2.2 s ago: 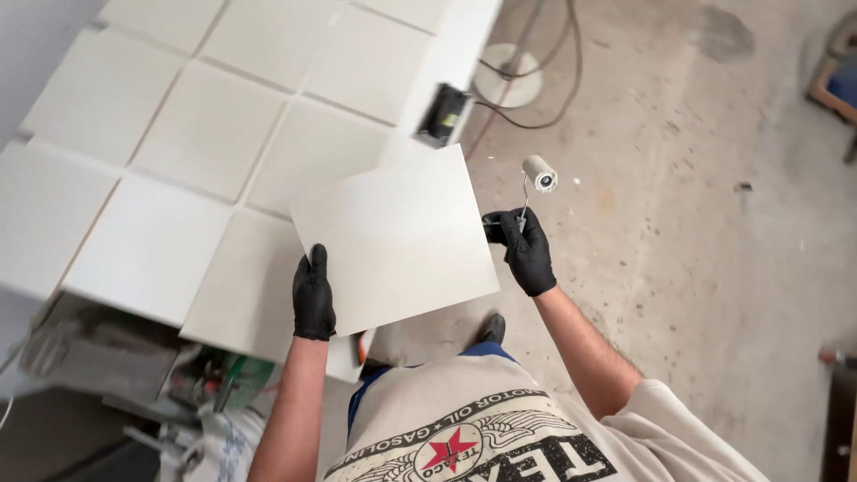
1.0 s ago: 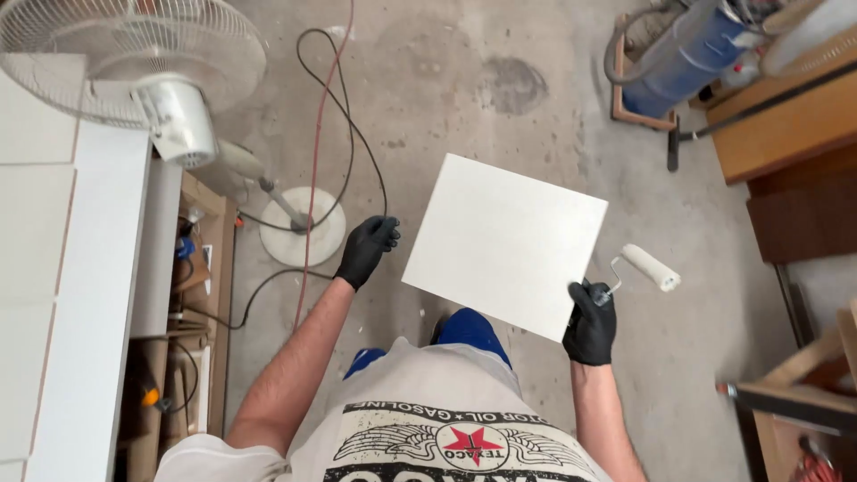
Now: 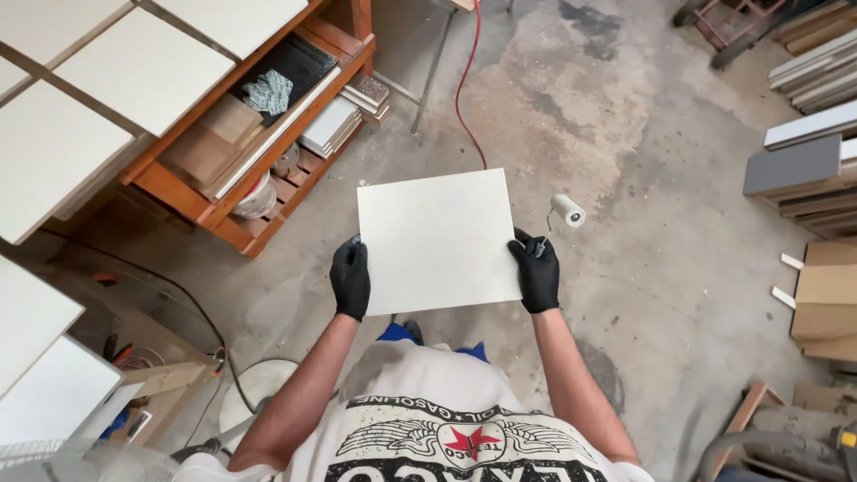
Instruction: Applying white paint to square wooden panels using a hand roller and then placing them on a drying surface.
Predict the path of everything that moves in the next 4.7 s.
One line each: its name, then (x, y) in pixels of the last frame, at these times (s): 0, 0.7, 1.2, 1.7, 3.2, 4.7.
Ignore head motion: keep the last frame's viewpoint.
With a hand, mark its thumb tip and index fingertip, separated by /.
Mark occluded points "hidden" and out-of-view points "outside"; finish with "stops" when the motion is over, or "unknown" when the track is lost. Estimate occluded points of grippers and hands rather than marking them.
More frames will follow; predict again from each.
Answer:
white square wooden panel: (438, 241) outside outside outside outside outside
small paint roller: (560, 221) outside outside outside outside outside
left hand: (361, 242)/(357, 238) outside outside outside outside outside
right hand: (506, 243)/(528, 255) outside outside outside outside outside

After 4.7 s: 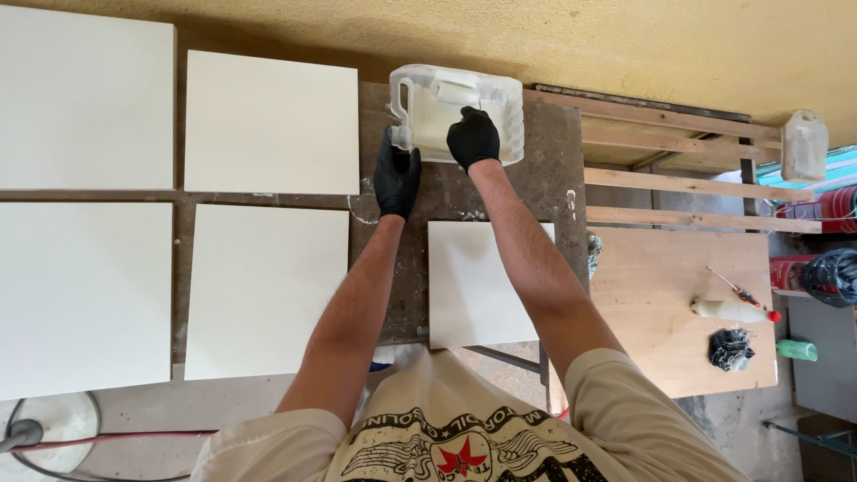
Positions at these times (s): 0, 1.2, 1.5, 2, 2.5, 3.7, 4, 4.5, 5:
small paint roller: (462, 100) (463, 95) (465, 96) (465, 100) (465, 110) (479, 256) (468, 337) (460, 288) (457, 250)
left hand: (418, 149)/(388, 128) (421, 148)/(392, 130) (421, 150)/(395, 132) (422, 149)/(396, 132) (425, 152)/(398, 134) (409, 212)/(414, 197) stops
right hand: (458, 125)/(463, 111) (460, 126)/(463, 112) (461, 128)/(464, 114) (460, 129)/(464, 115) (481, 132)/(479, 119) (474, 292)/(475, 272) (471, 374)/(473, 347) (462, 322)/(464, 297) (457, 285)/(456, 265)

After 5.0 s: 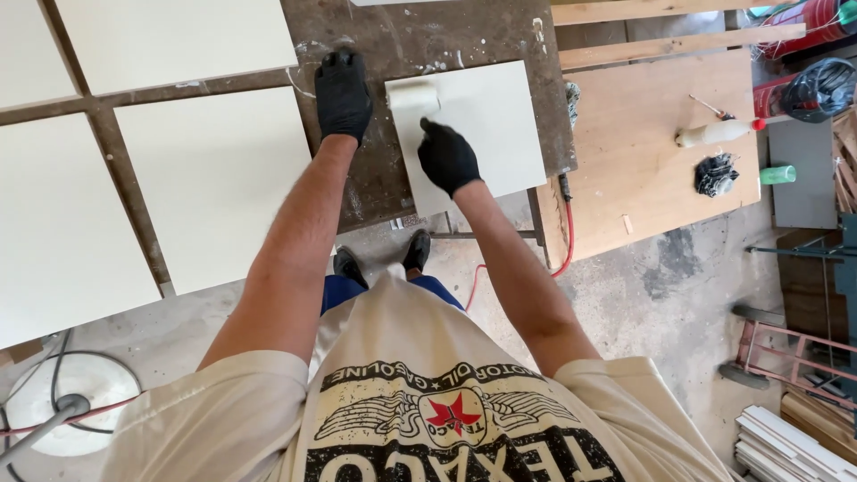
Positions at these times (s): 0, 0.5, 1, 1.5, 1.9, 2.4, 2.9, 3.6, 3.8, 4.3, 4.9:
small paint roller: (419, 106) (420, 99) (447, 133) (466, 150) (492, 193) (498, 176) (508, 155) (520, 161) (519, 88) (518, 90) (546, 167)
right hand: (428, 144)/(422, 125) (430, 140)/(423, 120) (458, 166)/(452, 148) (472, 181)/(469, 164) (503, 215)/(498, 196) (511, 199)/(505, 188) (522, 177)/(513, 163) (528, 192)/(524, 174) (528, 124)/(521, 108) (526, 124)/(519, 107) (580, 175)/(567, 169)

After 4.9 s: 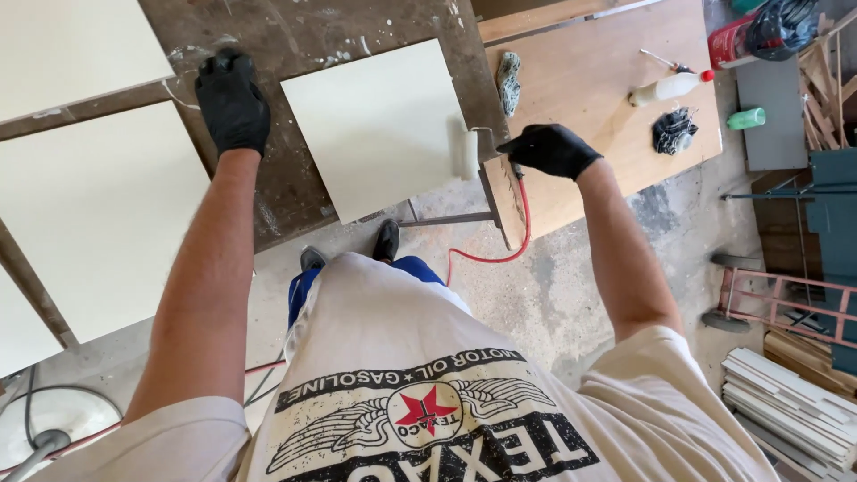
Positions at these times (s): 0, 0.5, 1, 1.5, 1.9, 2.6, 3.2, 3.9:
small paint roller: (477, 150) (474, 155) (473, 156) (358, 206) (357, 207) (358, 205) (426, 177) (465, 103)
right hand: (512, 155)/(499, 150) (490, 152)/(483, 149) (495, 148)/(501, 143) (405, 192)/(383, 193) (395, 197)/(378, 198) (396, 195)/(379, 196) (448, 175)/(440, 169) (514, 99)/(497, 91)

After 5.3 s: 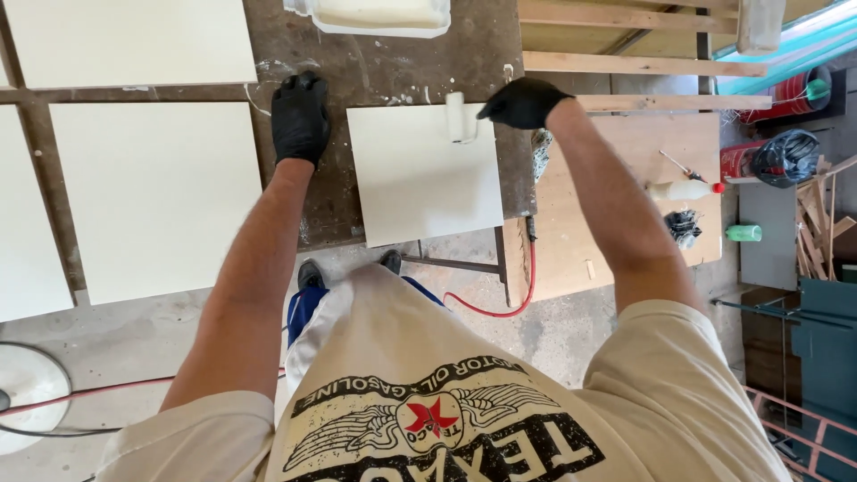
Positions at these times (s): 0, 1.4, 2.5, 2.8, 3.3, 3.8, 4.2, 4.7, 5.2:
small paint roller: (463, 119) (363, 121) (507, 115) (515, 119) (494, 134) (500, 173) (498, 189) (480, 119) (493, 181)
left hand: (319, 103)/(326, 87) (320, 108)/(329, 84) (327, 102)/(328, 71) (325, 97)/(327, 73) (327, 92)/(329, 69) (325, 93)/(330, 71) (319, 99)/(329, 80) stops
right hand: (478, 113)/(478, 112) (398, 112)/(385, 117) (531, 121)/(525, 119) (535, 130)/(529, 125) (507, 168)/(502, 152) (506, 203)/(501, 194) (502, 216)/(498, 199) (487, 148)/(481, 136) (498, 208)/(492, 193)

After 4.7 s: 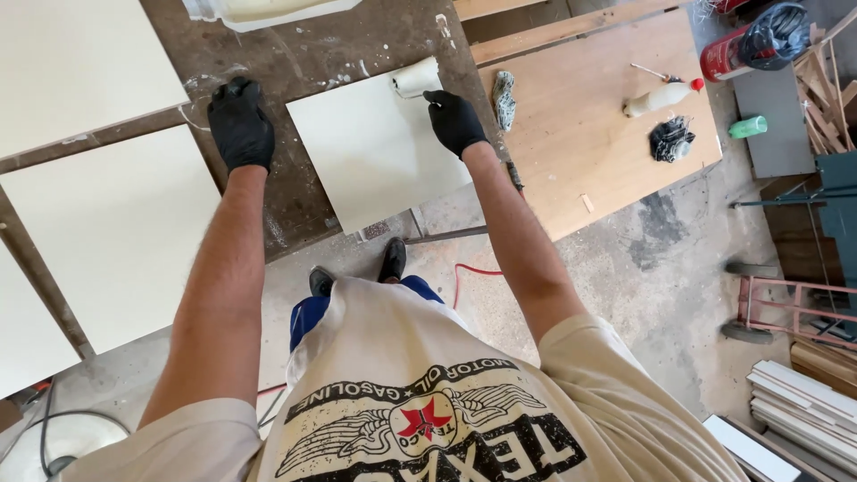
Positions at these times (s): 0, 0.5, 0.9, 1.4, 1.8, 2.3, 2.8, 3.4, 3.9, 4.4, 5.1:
small paint roller: (419, 82) (450, 141) (437, 134) (407, 79) (433, 177) (424, 190) (381, 118) (359, 114) (337, 117) (343, 178) (307, 139)
right hand: (435, 109)/(426, 99) (461, 166)/(454, 153) (448, 159)/(442, 145) (419, 108)/(411, 97) (445, 203)/(439, 186) (435, 211)/(429, 193) (394, 147)/(388, 134) (373, 145)/(365, 132) (351, 148)/(345, 136) (353, 210)/(350, 194) (321, 173)/(315, 159)

